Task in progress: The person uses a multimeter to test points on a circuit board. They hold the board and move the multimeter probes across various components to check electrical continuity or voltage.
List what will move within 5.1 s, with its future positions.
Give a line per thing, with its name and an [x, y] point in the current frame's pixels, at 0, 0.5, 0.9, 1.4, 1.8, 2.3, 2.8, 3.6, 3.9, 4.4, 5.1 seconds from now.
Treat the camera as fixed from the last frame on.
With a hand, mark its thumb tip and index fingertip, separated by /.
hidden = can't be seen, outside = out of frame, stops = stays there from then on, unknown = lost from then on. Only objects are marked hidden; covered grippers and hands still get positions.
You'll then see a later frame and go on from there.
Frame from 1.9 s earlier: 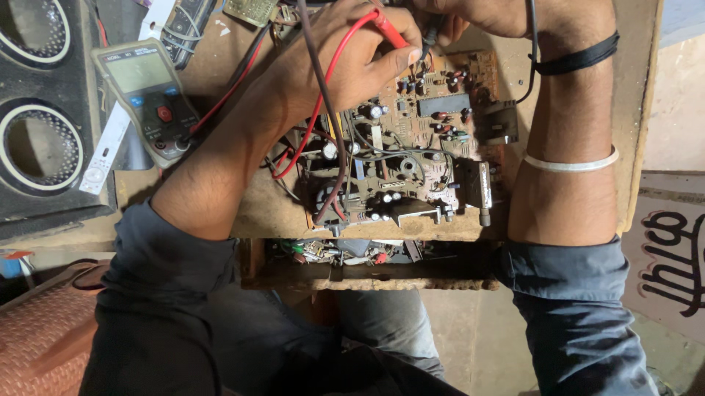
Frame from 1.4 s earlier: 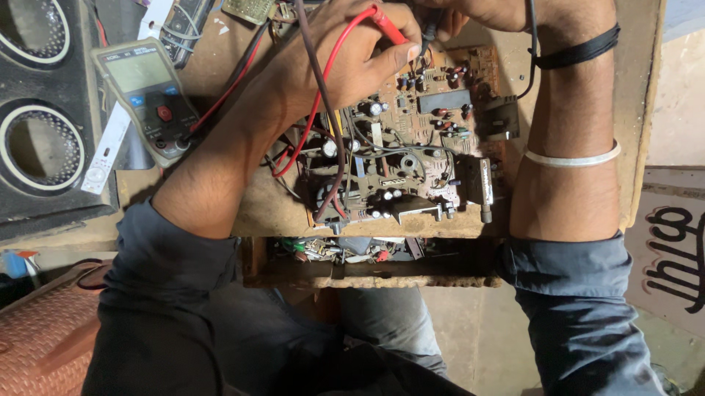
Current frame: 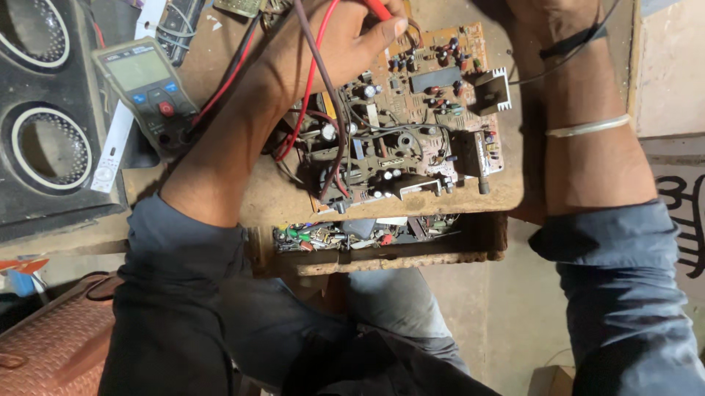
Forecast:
red multimeter probe: [378, 9] [374, 17] [368, 19] [366, 15] [370, 17] stops
black multimeter probe: hidden [445, 20] [422, 21] [420, 22] [425, 23] [424, 24] [424, 25] [432, 24] stops
left hand: [409, 23]/[400, 20] [395, 33]/[387, 28] [389, 44]/[378, 45] [390, 39]/[383, 38] [391, 40]/[384, 42] [396, 45]/[392, 39] stops
right hand: outside/[460, 15] outside/[467, 16] [442, 9]/[441, 19] [436, 9]/[429, 12] [440, 5]/[440, 20] [439, 6]/[435, 15] [439, 9]/[429, 16] [450, 1]/[441, 15] stops

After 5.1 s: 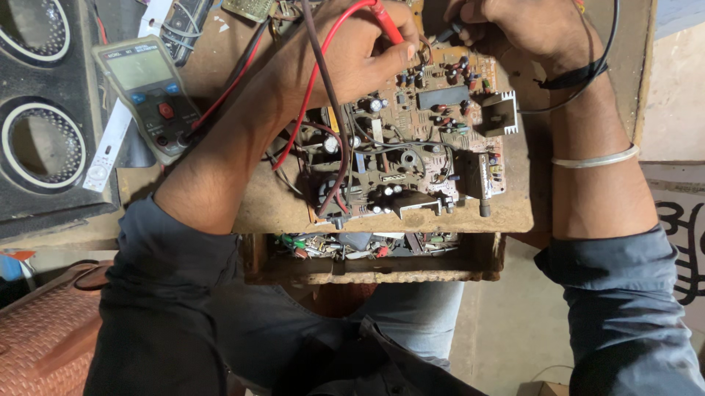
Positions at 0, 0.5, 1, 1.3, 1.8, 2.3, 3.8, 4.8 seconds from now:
black multimeter probe: [449, 32] [448, 32] [449, 34] [449, 34] [451, 31] [448, 31] [440, 32] outside

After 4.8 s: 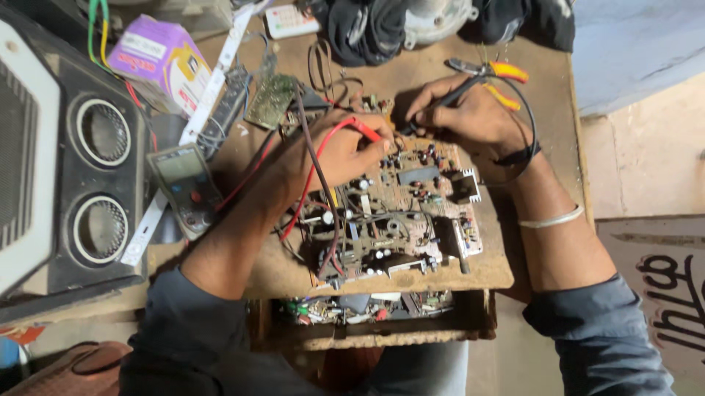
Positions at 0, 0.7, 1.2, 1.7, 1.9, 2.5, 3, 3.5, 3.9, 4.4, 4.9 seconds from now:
red multimeter probe: [366, 130] [368, 133] [368, 134] [366, 136] [364, 145] stops
black multimeter probe: [445, 101] [449, 102] [454, 100] [465, 95] [470, 95] [462, 96] [460, 95] [462, 99] stops
right hand: [426, 120]/[413, 120] [423, 123]/[413, 123] [437, 114]/[423, 117] [445, 108]/[440, 109] [449, 109]/[445, 110] [442, 111]/[436, 110] [445, 109]/[437, 108] [444, 110]/[438, 107] [442, 111]/[436, 108] [444, 109]/[440, 111] [443, 108]/[437, 104]

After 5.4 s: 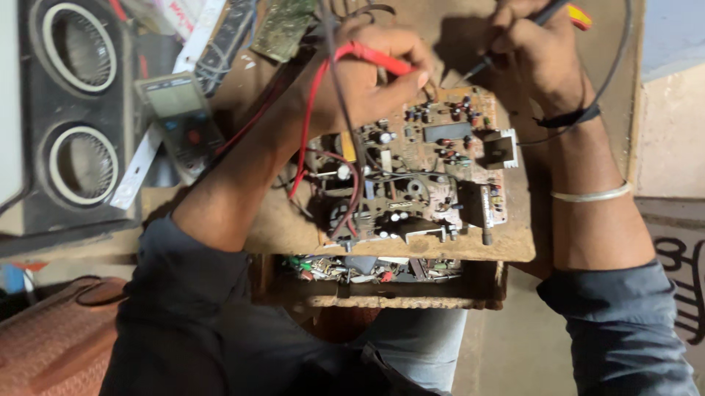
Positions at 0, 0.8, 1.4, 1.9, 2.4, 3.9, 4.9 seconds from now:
red multimeter probe: [383, 61] [353, 33] [367, 58] [374, 72] hidden [362, 32] [353, 28]
black multimeter probe: [515, 35] [535, 10] [541, 7] [539, 8] outside hidden [470, 37]
small green circuit board: [282, 29] hidden hidden hidden hidden [391, 35] [390, 12]
left hand: [423, 80]/[420, 81] [370, 7]/[367, 2] unknown
right hand: [502, 38]/[498, 48] [509, 21]/[494, 27] [513, 20]/[499, 26] [510, 21]/[495, 28] outside unknown

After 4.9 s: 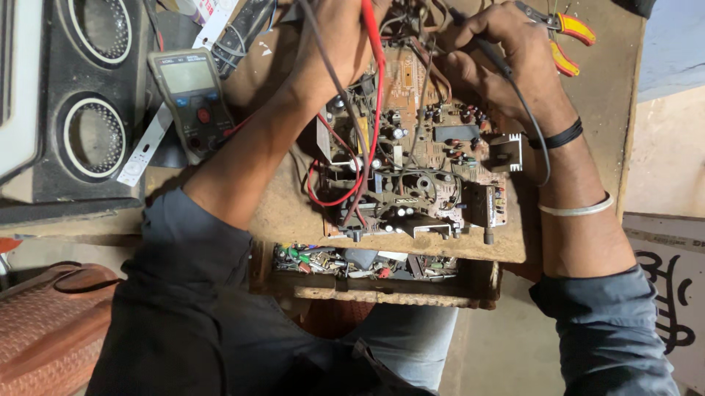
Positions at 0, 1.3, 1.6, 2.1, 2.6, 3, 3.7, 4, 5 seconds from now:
red multimeter probe: [370, 24] outside outside outside [332, 8] [330, 3] outside [338, 5] [305, 13]
black multimeter probe: [483, 44] [500, 40] [474, 47] [484, 33] [482, 14] [508, 33] [503, 51] [504, 44] [514, 26]
small green circuit board: [405, 13] hidden outside [395, 2] [398, 6] [397, 8] [397, 10] [401, 22] [394, 32]
left hand: outside/[377, 3] outside outside outside outside outside outside/[360, 3] outside/[360, 6] [356, 16]/[353, 17]
right hand: [454, 58]/[471, 42] [465, 49]/[488, 41] [440, 63]/[467, 51] [534, 6]/[466, 7] outside/[472, 5] [483, 10]/outside [463, 38]/[480, 31] [463, 41]/[464, 31] [477, 29]/[476, 40]

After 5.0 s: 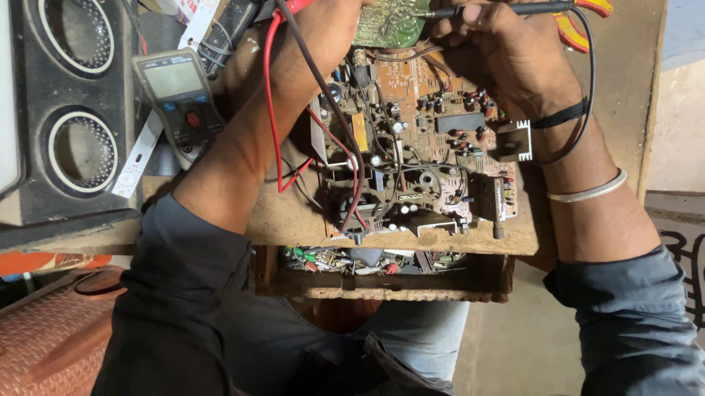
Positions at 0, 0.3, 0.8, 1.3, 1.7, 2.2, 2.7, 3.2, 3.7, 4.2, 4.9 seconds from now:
red multimeter probe: [295, 6] [302, 5] [315, 3] outside [346, 3] [356, 3] [363, 15] stops
black multimeter probe: [512, 9] [511, 7] [497, 4] [509, 4] outside [514, 12] [528, 14] [524, 11] [517, 17] [514, 19] [528, 13]
small green circuit board: [390, 19] [389, 16] [387, 10] [398, 1] [399, 4] [421, 4] [423, 12] stops
right hand: [473, 13]/[472, 26] [475, 8]/[472, 20] [458, 21]/[460, 17] [465, 14]/[471, 1] outside [465, 18]/outside [469, 10]/outside [464, 9]/outside [460, 10]/outside [463, 12]/outside [468, 3]/outside

